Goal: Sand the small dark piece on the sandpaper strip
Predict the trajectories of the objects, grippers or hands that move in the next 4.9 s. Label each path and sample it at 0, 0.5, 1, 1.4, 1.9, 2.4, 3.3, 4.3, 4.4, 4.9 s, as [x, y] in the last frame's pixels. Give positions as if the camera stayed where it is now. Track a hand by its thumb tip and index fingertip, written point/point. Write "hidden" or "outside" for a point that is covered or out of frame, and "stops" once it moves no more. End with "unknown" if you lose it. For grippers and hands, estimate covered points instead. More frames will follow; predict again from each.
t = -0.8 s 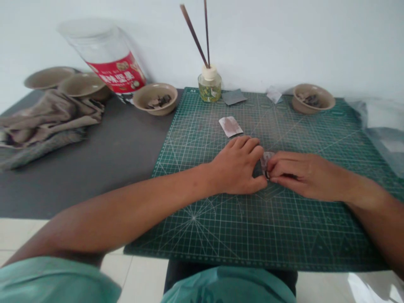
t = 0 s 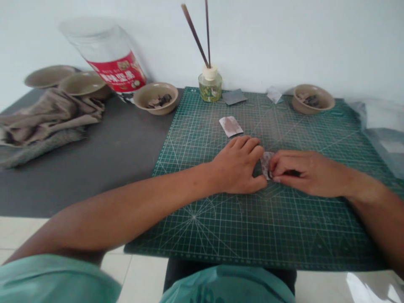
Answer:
small dark gray piece: [270, 173] [264, 162] [268, 157] [264, 160] [268, 155] [271, 167] [264, 164] [273, 158] [272, 167] [264, 166]
right hand: [273, 175]/[275, 178] [271, 167]/[271, 172] [273, 164]/[274, 169] [271, 166]/[270, 170] [272, 163]/[271, 167] [272, 166]/[272, 171] [271, 170]/[271, 174] [274, 164]/[273, 168] [274, 169]/[272, 173] [271, 169]/[269, 173]

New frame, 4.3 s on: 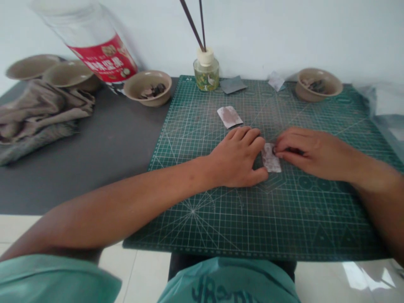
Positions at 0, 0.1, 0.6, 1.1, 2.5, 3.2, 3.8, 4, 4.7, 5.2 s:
small dark gray piece: [275, 151] [273, 160] [265, 159] [268, 148] [270, 162] [275, 154] [264, 158] [275, 152] [276, 151] [271, 166]

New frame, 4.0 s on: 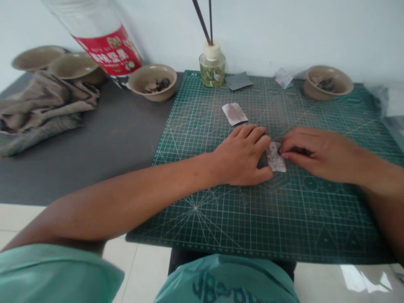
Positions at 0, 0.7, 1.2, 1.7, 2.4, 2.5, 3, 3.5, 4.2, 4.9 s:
small dark gray piece: [280, 151] [281, 150] [276, 164] [268, 150] [274, 165] [269, 153] [276, 149] [282, 160] [278, 158] [278, 149]
right hand: [281, 156]/[280, 160] [281, 156]/[281, 159] [278, 163]/[277, 166] [277, 158]/[277, 162] [280, 166]/[278, 170] [278, 159]/[276, 163] [279, 156]/[279, 158] [281, 160]/[280, 164] [278, 162]/[277, 167] [279, 156]/[276, 159]

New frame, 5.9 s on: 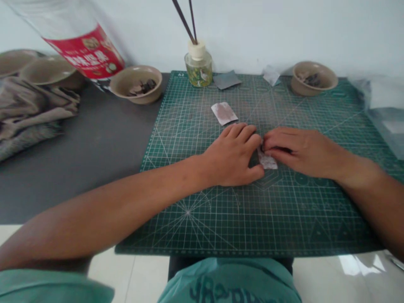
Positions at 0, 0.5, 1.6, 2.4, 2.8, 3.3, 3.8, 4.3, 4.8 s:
small dark gray piece: [263, 147] [270, 147] [273, 152] [272, 154] [271, 150] [273, 161] [264, 159] [264, 145] [272, 154]
right hand: [272, 154]/[268, 158] [272, 155]/[271, 159] [273, 159]/[274, 162] [272, 158]/[271, 163] [273, 154]/[273, 159] [273, 163]/[273, 167] [270, 160]/[269, 164] [271, 153]/[268, 158] [274, 158]/[272, 163]

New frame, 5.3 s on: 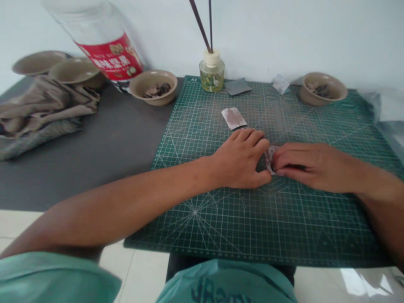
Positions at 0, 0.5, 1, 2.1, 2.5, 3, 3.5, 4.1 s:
small dark gray piece: [273, 167] [267, 153] [275, 150] [274, 162] [273, 165] [266, 149] [278, 162] [269, 145]
right hand: [276, 167]/[275, 172] [275, 159]/[274, 163] [276, 157]/[276, 161] [274, 164]/[275, 168] [274, 164]/[274, 167] [273, 157]/[273, 161] [276, 165]/[277, 168] [275, 154]/[274, 157]

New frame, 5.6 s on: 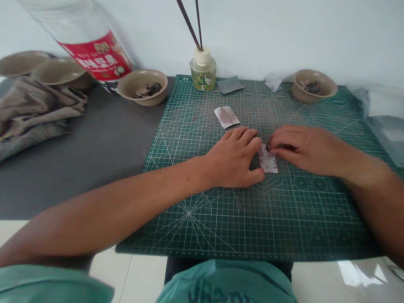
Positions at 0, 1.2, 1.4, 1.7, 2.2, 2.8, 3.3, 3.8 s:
small dark gray piece: [269, 148] [283, 150] [284, 152] [286, 151] [283, 153] [288, 162] stops
left hand: [263, 170]/[259, 151] [276, 170]/[271, 143] [298, 172]/[281, 143] [291, 165]/[283, 146] [285, 161]/[288, 149] [298, 178]/[303, 158] [297, 178]/[291, 160] [299, 176]/[287, 168]
right hand: [275, 158]/[273, 161] [280, 154]/[283, 155] [292, 151]/[292, 154] [297, 151]/[294, 157] [295, 153]/[289, 153] [299, 158]/[288, 160] [302, 161]/[283, 161] [302, 164]/[287, 166]

